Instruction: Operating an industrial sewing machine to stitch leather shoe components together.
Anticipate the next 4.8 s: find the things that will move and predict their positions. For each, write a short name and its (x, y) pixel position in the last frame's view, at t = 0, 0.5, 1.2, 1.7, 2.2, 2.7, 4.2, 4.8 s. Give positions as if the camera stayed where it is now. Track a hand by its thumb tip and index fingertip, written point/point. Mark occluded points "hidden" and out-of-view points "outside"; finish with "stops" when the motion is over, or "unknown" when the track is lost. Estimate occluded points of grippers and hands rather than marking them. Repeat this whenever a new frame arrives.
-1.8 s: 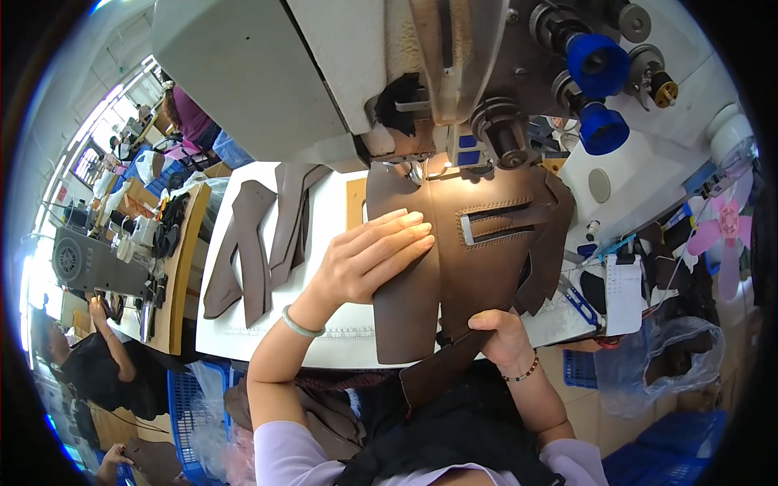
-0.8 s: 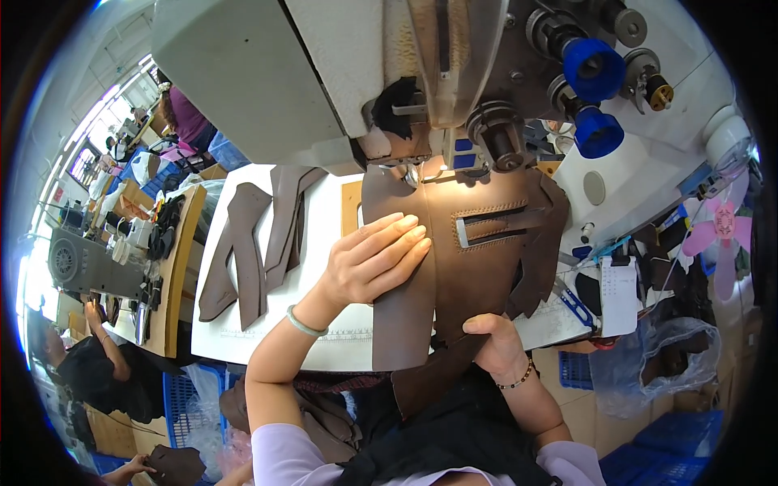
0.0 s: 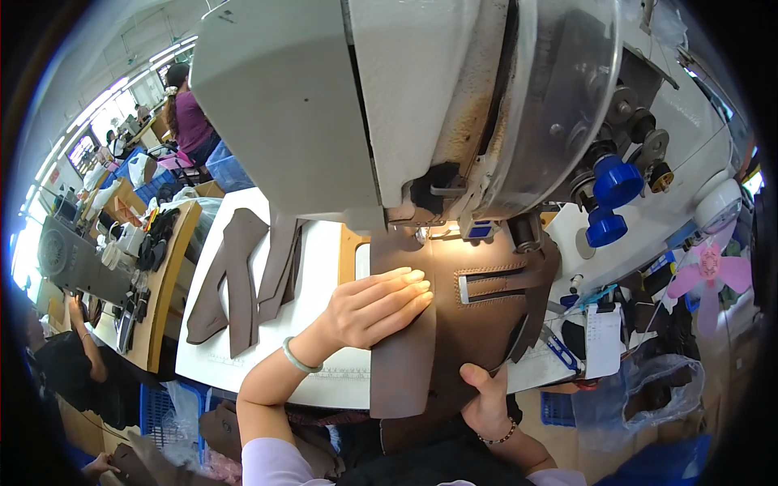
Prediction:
brown leather shoe upper with slotted opening: (477, 326) (478, 313) (471, 313) (469, 311) (475, 311) (469, 301) stops
brown leather overlay strip: (402, 330) (402, 320) (398, 309) (391, 309) (397, 311) (397, 298) (399, 285) (399, 282)
left hand: (410, 309)/(424, 292) (409, 297)/(423, 280) (404, 291)/(420, 262) (392, 301)/(421, 265) (394, 310)/(424, 275) (395, 295)/(420, 260) (392, 312)/(414, 285) (391, 310)/(417, 279)
right hand: (464, 367)/(463, 335) (467, 351)/(466, 322) (480, 348)/(470, 313) (454, 375)/(451, 338) (455, 375)/(457, 345) (459, 356)/(458, 315) (453, 338)/(454, 301) (456, 333)/(452, 295)

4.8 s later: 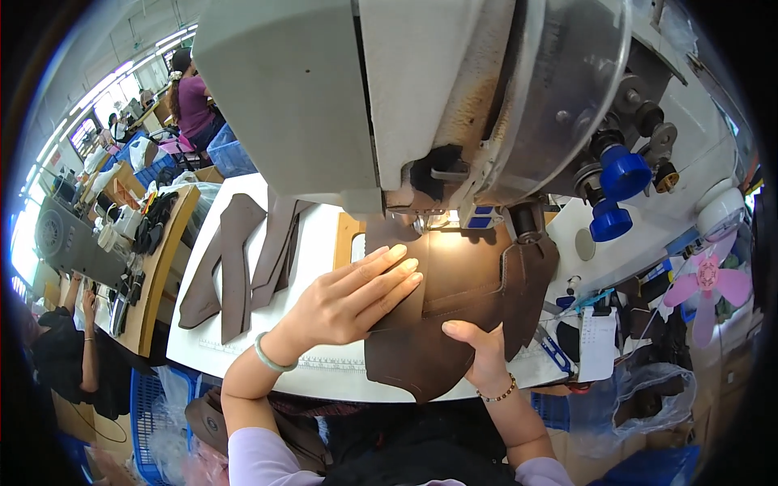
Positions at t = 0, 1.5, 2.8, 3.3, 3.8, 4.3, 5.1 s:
brown leather overlay strip: (394, 275) (398, 270) (398, 272) (399, 263) (398, 253) (406, 251) (408, 245)
left hand: (385, 303)/(413, 272) (387, 301)/(411, 290) (396, 307)/(404, 298) (398, 297)/(408, 284) (393, 290)/(408, 269) (398, 280)/(411, 258) (401, 283)/(412, 259)
right hand: (450, 330)/(447, 291) (459, 316)/(454, 291) (454, 314)/(454, 317) (457, 304)/(452, 301) (455, 296)/(448, 288) (462, 288)/(450, 269) (501, 226)/(501, 227)

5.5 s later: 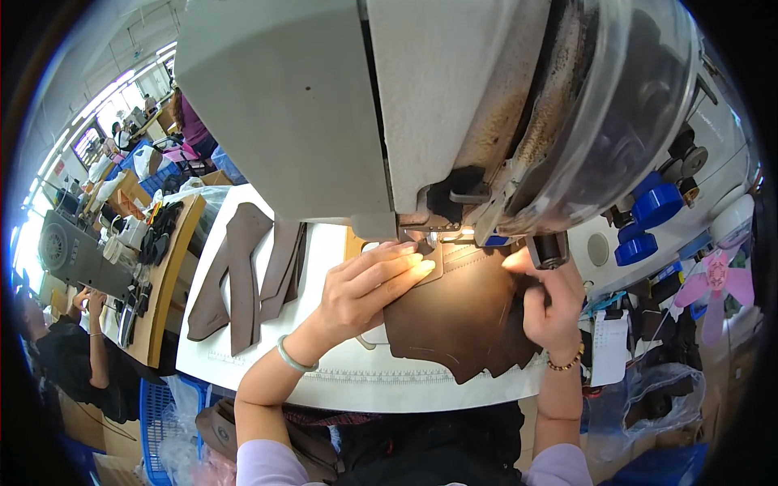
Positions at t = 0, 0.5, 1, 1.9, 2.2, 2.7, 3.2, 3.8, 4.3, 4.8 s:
brown leather shoe upper with slotted opening: (467, 296) (459, 293) (462, 298) (468, 295) (457, 297) (459, 295) (457, 298) (456, 295) (453, 291) (451, 284)
left hand: (407, 289)/(423, 266) (398, 281)/(421, 265) (402, 290)/(421, 268) (403, 282)/(424, 262) (399, 286)/(418, 263) (397, 290)/(423, 266) (395, 287)/(419, 268) (388, 283)/(419, 264) stops
right hand: (534, 283)/(518, 262) (481, 297)/(463, 267) (477, 301)/(461, 271) (510, 215)/(519, 247) (525, 302)/(502, 270) (485, 300)/(464, 272) (475, 304)/(458, 279) (475, 304)/(461, 275) (472, 292)/(457, 268) (468, 329)/(449, 289)

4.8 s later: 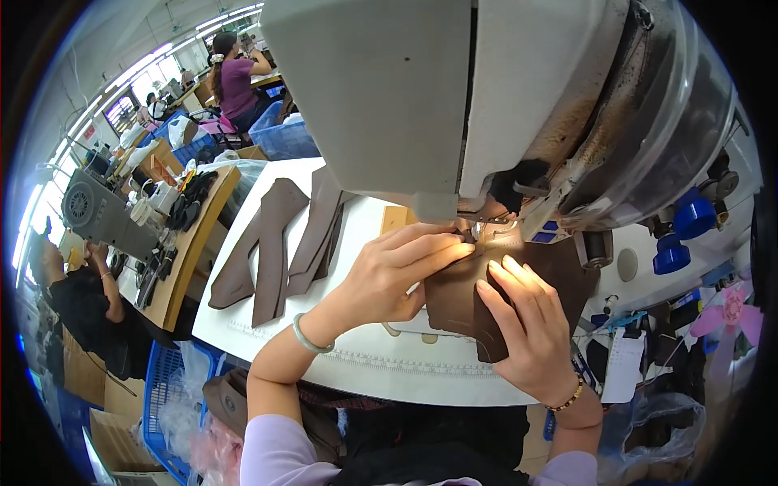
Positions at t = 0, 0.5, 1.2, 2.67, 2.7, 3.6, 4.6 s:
left hand: (420, 270)/(462, 242) (437, 270)/(460, 244) (415, 268)/(460, 247) (415, 269)/(458, 256) (416, 269)/(458, 256) (413, 265)/(463, 249) (416, 262)/(461, 243)
right hand: (499, 326)/(487, 283) (490, 325)/(485, 285) (492, 314)/(482, 287) (478, 308)/(477, 290) (478, 308)/(477, 290) (482, 301)/(480, 284) (481, 299)/(477, 279)

